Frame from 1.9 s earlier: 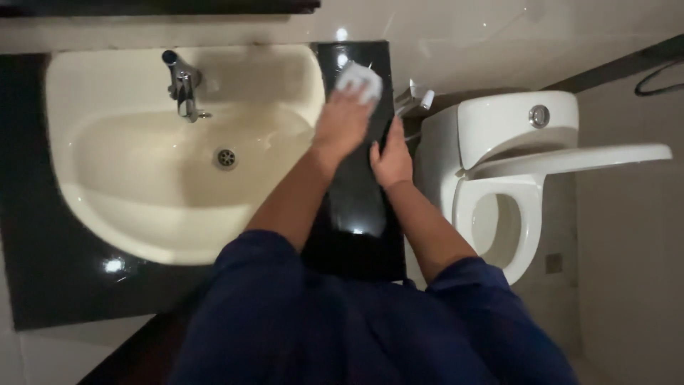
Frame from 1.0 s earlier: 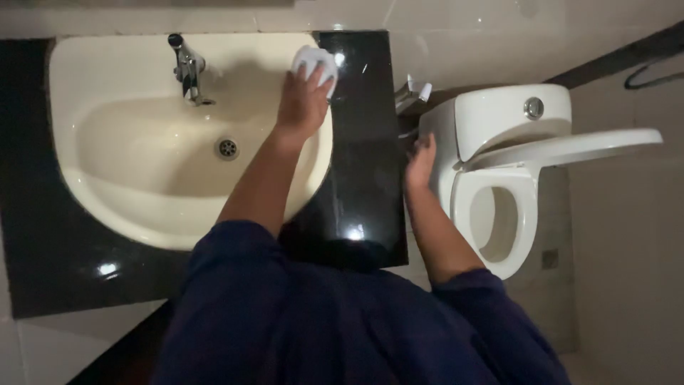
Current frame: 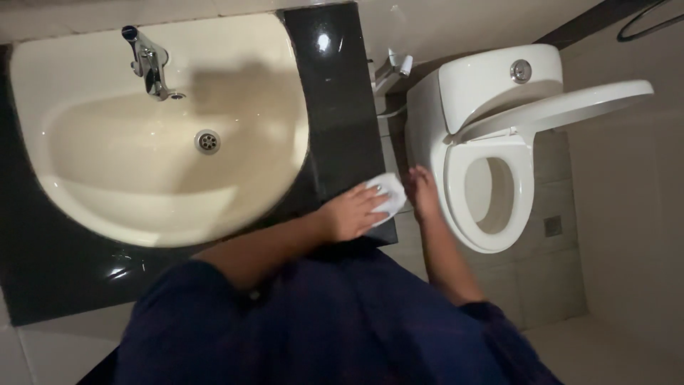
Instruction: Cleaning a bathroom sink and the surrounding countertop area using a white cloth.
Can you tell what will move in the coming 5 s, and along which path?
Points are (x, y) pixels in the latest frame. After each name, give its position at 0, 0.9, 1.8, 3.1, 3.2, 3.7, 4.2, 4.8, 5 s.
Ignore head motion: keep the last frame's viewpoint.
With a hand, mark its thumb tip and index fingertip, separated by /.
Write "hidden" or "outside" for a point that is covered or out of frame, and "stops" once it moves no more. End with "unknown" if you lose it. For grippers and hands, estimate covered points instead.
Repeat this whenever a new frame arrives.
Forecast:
white cloth: (386, 196) (346, 42) (244, 26) (357, 30) (348, 12) (359, 15) (385, 18) (222, 25) (290, 29)
left hand: (369, 218)/(383, 205) (347, 71)/(351, 53) (271, 52)/(266, 30) (356, 69)/(359, 57) (357, 41)/(360, 28) (382, 56)/(374, 42) (385, 42)/(376, 35) (245, 51)/(243, 26) (294, 55)/(294, 32)
right hand: (416, 174)/(414, 166) (359, 123)/(377, 92) (360, 122)/(382, 91) (358, 122)/(379, 89) (357, 120)/(377, 89) (347, 119)/(380, 82) (346, 116)/(379, 81) (342, 119)/(376, 82) (343, 124)/(374, 88)

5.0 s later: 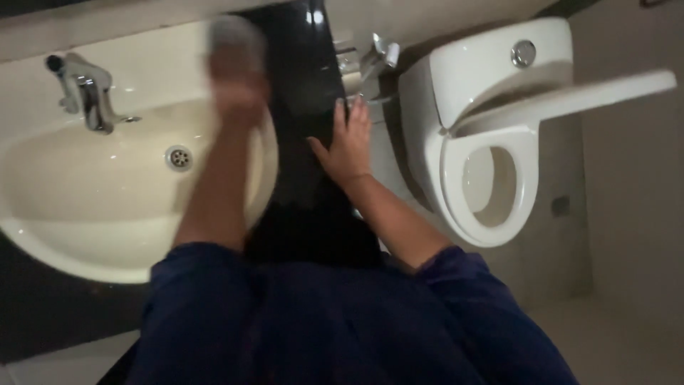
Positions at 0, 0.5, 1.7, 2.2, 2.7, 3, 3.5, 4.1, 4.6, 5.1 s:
white cloth: (236, 41) (176, 66) outside (160, 216) (202, 215) (79, 176) (139, 218) (227, 189) (231, 139) (168, 232)
left hand: (247, 69)/(241, 45) (219, 89)/(194, 62) (85, 263)/(71, 237) (160, 237)/(165, 218) (191, 234)/(199, 209) (92, 188)/(86, 184) (176, 247)/(183, 221) (222, 214)/(229, 184) (243, 178)/(239, 142) (188, 232)/(186, 209)
right hand: (310, 139)/(340, 99) (307, 144)/(332, 107) (241, 178)/(235, 146) (215, 180)/(212, 146) (209, 182)/(208, 147) (214, 182)/(208, 146) (213, 180)/(206, 145) (211, 186)/(210, 150) (206, 183)/(213, 150) (198, 185)/(205, 148)

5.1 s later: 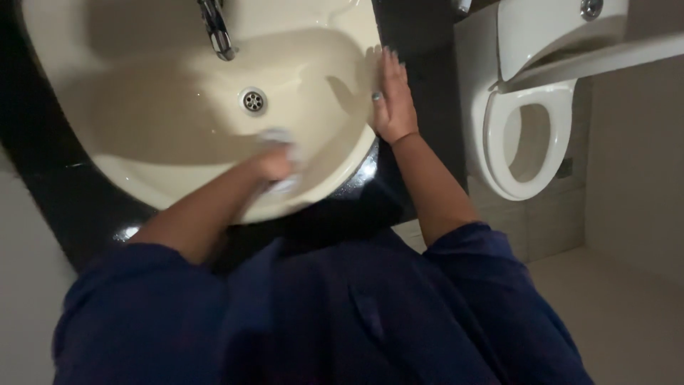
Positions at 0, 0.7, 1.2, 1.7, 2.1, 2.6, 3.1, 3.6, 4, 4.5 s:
white cloth: (279, 156) (192, 179) (375, 129) (169, 215) (241, 202) (114, 30) (171, 106) (306, 51) (201, 78) (264, 97)
left hand: (302, 156)/(295, 135) (202, 215)/(206, 196) (388, 134)/(369, 113) (212, 238)/(200, 216) (254, 217)/(244, 196) (130, 61)/(111, 43) (150, 122)/(167, 105) (291, 79)/(319, 55) (194, 89)/(210, 79) (254, 103)/(274, 95)
right hand: (374, 91)/(387, 52) (394, 102)/(399, 58) (430, 60)/(404, 43) (364, 87)/(370, 55) (335, 92)/(355, 49) (349, 89)/(362, 47) (351, 89)/(361, 46) (357, 92)/(367, 47) (359, 91)/(370, 46) (361, 98)/(370, 49)

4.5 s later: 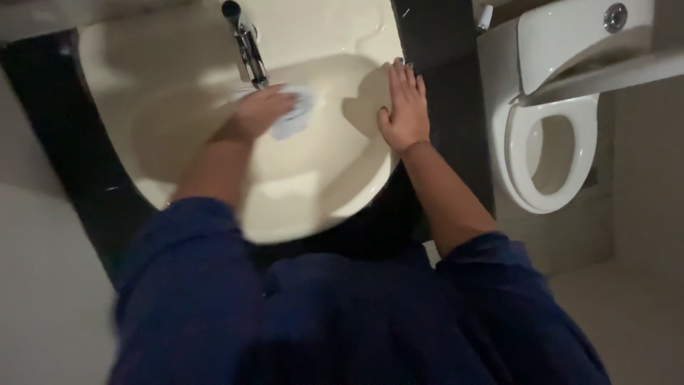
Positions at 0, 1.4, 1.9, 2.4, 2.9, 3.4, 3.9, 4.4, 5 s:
white cloth: (289, 110) (307, 109) (209, 134) (352, 170) (290, 181) (144, 133) (167, 13) (189, 8) (169, 0)
left hand: (279, 116)/(298, 109) (327, 124)/(322, 102) (242, 146)/(241, 119) (346, 187)/(354, 165) (290, 190)/(287, 183) (148, 152)/(141, 129) (187, 46)/(176, 18) (209, 35)/(207, 7) (187, 31)/(183, 2)
right hand: (384, 111)/(393, 64) (389, 101)/(401, 63) (390, 102)/(402, 66) (385, 105)/(394, 70) (380, 101)/(388, 66) (376, 99)/(387, 65) (377, 92)/(386, 55) stops

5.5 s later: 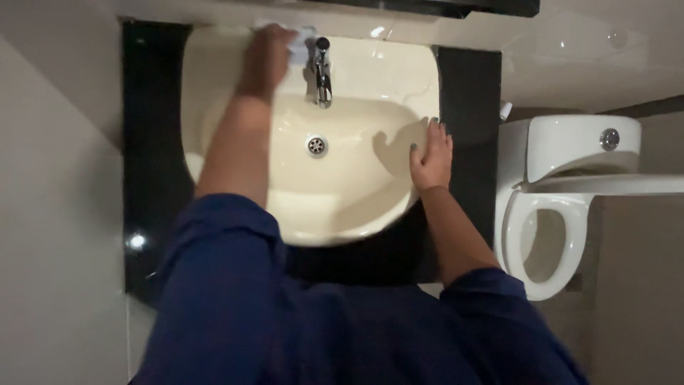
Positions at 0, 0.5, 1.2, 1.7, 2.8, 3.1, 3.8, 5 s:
white cloth: (295, 42) (301, 50) (217, 48) (286, 44) (419, 56) (519, 148) (570, 167) (396, 219)
left hand: (284, 46)/(285, 37) (282, 30)/(278, 25) (214, 63)/(213, 38) (278, 49)/(273, 44) (445, 85)/(441, 59) (512, 168)/(514, 151) (563, 179)/(568, 175) (387, 237)/(392, 220)
right hand: (417, 149)/(434, 120) (418, 152)/(435, 123) (417, 156)/(435, 126) (423, 153)/(439, 124) (456, 165)/(452, 148) (531, 192)/(538, 174) (525, 217)/(525, 202) (516, 213)/(516, 197)

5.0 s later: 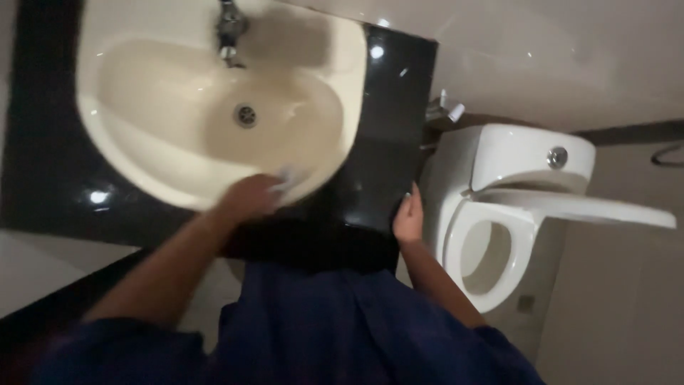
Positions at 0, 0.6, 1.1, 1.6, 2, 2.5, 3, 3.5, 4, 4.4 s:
white cloth: (281, 183) (281, 164) (236, 170) (200, 103) (191, 86) (206, 83) (212, 79) (192, 90) (173, 80) (172, 82)
chrome faucet lever handle: (226, 16) (226, 16) (195, 19) outside outside stops
left hand: (267, 201)/(277, 183) (251, 186)/(260, 182) (218, 183)/(231, 173) (191, 97)/(200, 89) (197, 63)/(201, 62) (201, 78)/(201, 77) (189, 77)/(189, 79) (193, 81)/(201, 73) (142, 58)/(145, 51) (125, 64)/(128, 46)
right hand: (407, 197)/(413, 182) (308, 139)/(317, 115) (154, 33)/(172, 3) (215, 9)/(225, 5) (190, 74)/(192, 47) (212, 59)/(217, 54) (238, 53)/(238, 49) (193, 84)/(195, 67) (205, 91)/(220, 85) (217, 87)/(216, 76)

